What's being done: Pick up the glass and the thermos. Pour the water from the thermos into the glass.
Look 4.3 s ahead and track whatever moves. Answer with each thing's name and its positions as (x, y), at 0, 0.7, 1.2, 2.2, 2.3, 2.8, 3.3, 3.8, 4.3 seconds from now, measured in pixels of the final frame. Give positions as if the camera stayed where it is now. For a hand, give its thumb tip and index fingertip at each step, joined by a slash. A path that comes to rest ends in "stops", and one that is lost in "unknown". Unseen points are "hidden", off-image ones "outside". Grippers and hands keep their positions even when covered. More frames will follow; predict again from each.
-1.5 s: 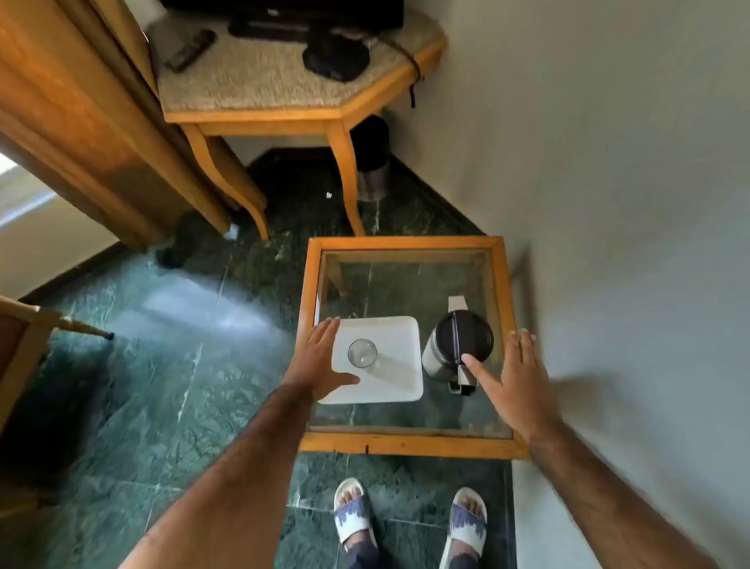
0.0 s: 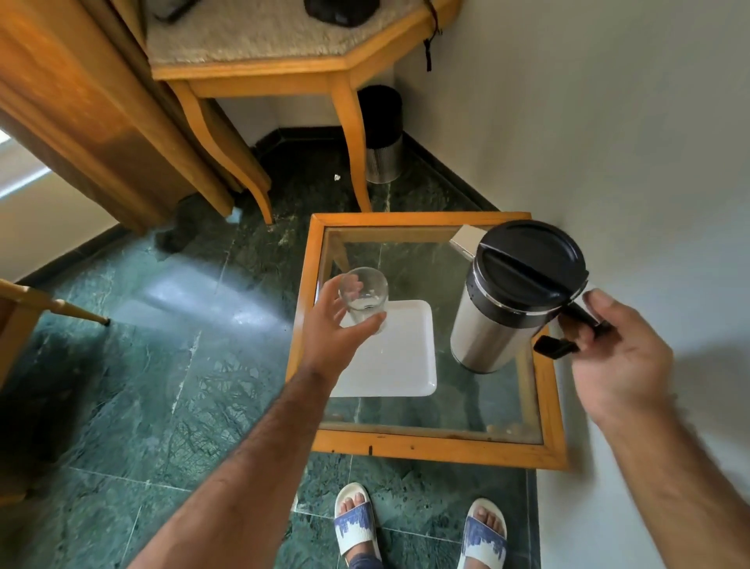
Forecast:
clear drinking glass: (364, 299) (303, 168) (226, 169) (164, 191) (181, 193) (235, 195) (245, 177) (262, 169) (254, 159)
left hand: (385, 316)/(361, 281) (359, 202)/(293, 94) (316, 200)/(194, 60) (295, 209)/outside (299, 219)/(108, 45) (308, 213)/(197, 98) (311, 192)/(205, 93) (318, 185)/(224, 102) (322, 180)/(219, 81)

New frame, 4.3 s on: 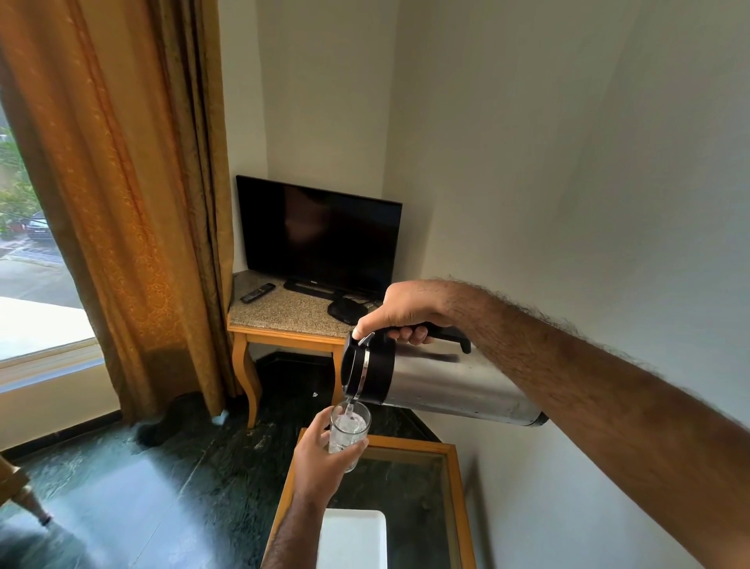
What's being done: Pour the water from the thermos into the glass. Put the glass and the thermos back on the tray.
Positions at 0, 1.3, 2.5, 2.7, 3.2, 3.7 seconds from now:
clear drinking glass: (348, 432) (348, 426) (348, 460) (343, 480) (345, 519) (340, 541)
steel thermos with black lid: (439, 380) (446, 388) (435, 442) (438, 461) (433, 497) (425, 514)
left hand: (367, 441)/(341, 408) (368, 437)/(341, 402) (366, 475)/(340, 445) (360, 495)/(339, 468) (358, 534)/(343, 509) (349, 559)/(337, 529)
right hand: (356, 334)/(393, 333) (370, 334)/(409, 339) (467, 434)/(465, 447) (474, 463)/(470, 473) (463, 517)/(458, 522) (452, 536)/(447, 536)

